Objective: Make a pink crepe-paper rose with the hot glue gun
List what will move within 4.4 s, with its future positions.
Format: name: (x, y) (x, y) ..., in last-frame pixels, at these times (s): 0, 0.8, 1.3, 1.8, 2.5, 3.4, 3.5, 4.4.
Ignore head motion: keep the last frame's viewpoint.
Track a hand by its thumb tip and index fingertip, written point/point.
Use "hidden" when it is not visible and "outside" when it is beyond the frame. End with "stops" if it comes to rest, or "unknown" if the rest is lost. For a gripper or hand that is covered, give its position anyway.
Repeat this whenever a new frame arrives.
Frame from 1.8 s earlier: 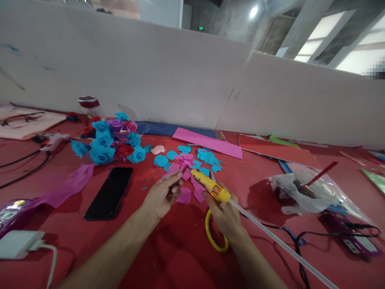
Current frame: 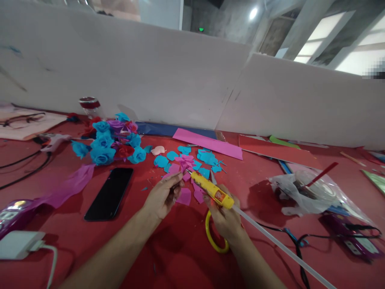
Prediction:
yellow hot glue gun: (214, 191) (213, 191) (212, 190) (243, 192) (249, 198) stops
pink crepe-paper rose: (185, 164) (187, 164) (188, 164) (177, 169) (167, 166) (172, 171) stops
left hand: (184, 175)/(182, 178) (184, 177)/(184, 177) (185, 176)/(185, 176) (179, 179)/(175, 176) (174, 176)/(171, 172) (177, 175)/(176, 173) (177, 176)/(174, 173) (176, 176)/(171, 172)
right hand: (205, 195)/(206, 197) (206, 195)/(206, 197) (206, 194)/(207, 195) (247, 204)/(243, 194) (208, 181)/(199, 175) (176, 179)/(176, 170) (177, 178)/(178, 168) (194, 168)/(192, 179)

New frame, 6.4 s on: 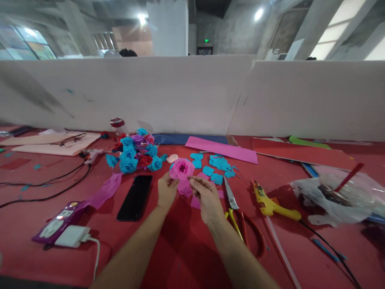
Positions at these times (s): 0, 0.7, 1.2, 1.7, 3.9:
right hand: (191, 181)/(190, 180) (189, 183)/(191, 184) (189, 182)/(191, 183) (200, 180)/(199, 180) (196, 185)/(191, 184)

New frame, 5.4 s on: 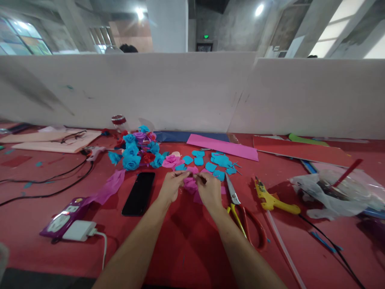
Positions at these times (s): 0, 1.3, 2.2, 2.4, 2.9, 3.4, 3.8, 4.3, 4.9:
pink crepe-paper rose: (172, 161) (173, 159) (185, 162) (187, 163) (183, 170) (180, 167) (185, 169) (189, 172) (187, 171)
pink crepe-paper petal: (191, 183) (190, 181) (213, 163) (207, 168) (205, 170) (203, 171) (199, 173) (204, 174) (204, 171)
left hand: (191, 173)/(191, 175) (191, 171)/(190, 165) unknown
right hand: (196, 176)/(192, 178) (198, 174)/(199, 175) (213, 167)/(216, 167) (212, 167)/(215, 165) (210, 167)/(211, 164) (207, 168)/(205, 167) (204, 170)/(200, 170) (207, 168)/(203, 176) (211, 168)/(207, 177)

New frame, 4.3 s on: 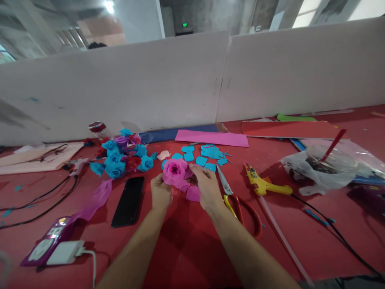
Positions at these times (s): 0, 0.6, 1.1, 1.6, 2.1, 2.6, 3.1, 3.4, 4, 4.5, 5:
yellow hot glue gun: (258, 184) (258, 184) (258, 184) (258, 184) (258, 184) (258, 184) (258, 184) (258, 184) (259, 184) (268, 186) (214, 224)
pink crepe-paper rose: (175, 171) (173, 171) (176, 172) (177, 172) (178, 172) (178, 171) (162, 158) (173, 162) (178, 170) (176, 183) (176, 184)
pink crepe-paper petal: (188, 172) (190, 168) (189, 173) hidden hidden hidden (183, 188) (186, 187) (185, 192) (190, 201) (188, 216)
left hand: (177, 176)/(173, 182) (175, 174)/(172, 180) (177, 176)/(174, 179) (175, 177)/(175, 175) (175, 178)/(175, 175) (176, 177)/(176, 174) (170, 168)/(169, 170) (181, 174)/(176, 176) (190, 185)/(185, 183) (193, 202)/(186, 201) (187, 209)/(183, 209)
right hand: (191, 165)/(188, 174) (196, 163)/(193, 174) (191, 165)/(189, 169) (197, 161)/(189, 168) (197, 161)/(191, 168) (191, 166)/(190, 172) (189, 182)/(191, 186) (189, 183)/(188, 183) (269, 189)/(257, 181) (272, 197)/(267, 184) (218, 243)/(210, 238)

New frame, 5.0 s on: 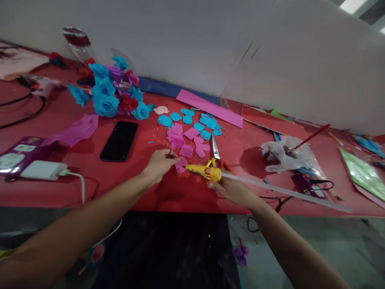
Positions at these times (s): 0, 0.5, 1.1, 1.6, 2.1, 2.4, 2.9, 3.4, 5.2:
yellow hot glue gun: (206, 171) (201, 171) (203, 167) (208, 166) (214, 165) (211, 167) (212, 166) (207, 168) (252, 139)
pink crepe-paper rose: (176, 136) (175, 136) (175, 135) (176, 134) (176, 134) (176, 134) (176, 134) (176, 135) (191, 128)
pink crepe-paper petal: (181, 165) (182, 163) (182, 163) (183, 164) (184, 164) (184, 164) (183, 163) (182, 164) (212, 126)
left hand: (181, 160)/(178, 159) (180, 161)/(179, 161) (178, 165)/(179, 161) (177, 165)/(178, 162) (178, 164)/(178, 162) (177, 165)/(178, 162) (177, 165)/(178, 162) (178, 165)/(178, 162) (188, 131)/(186, 128)
right hand: (207, 183)/(199, 180) (202, 181)/(196, 181) (206, 177)/(208, 181) (211, 175)/(202, 173) (216, 174)/(215, 180) (212, 176)/(206, 176) (211, 175)/(207, 176) (207, 177)/(206, 177) (217, 120)/(211, 122)

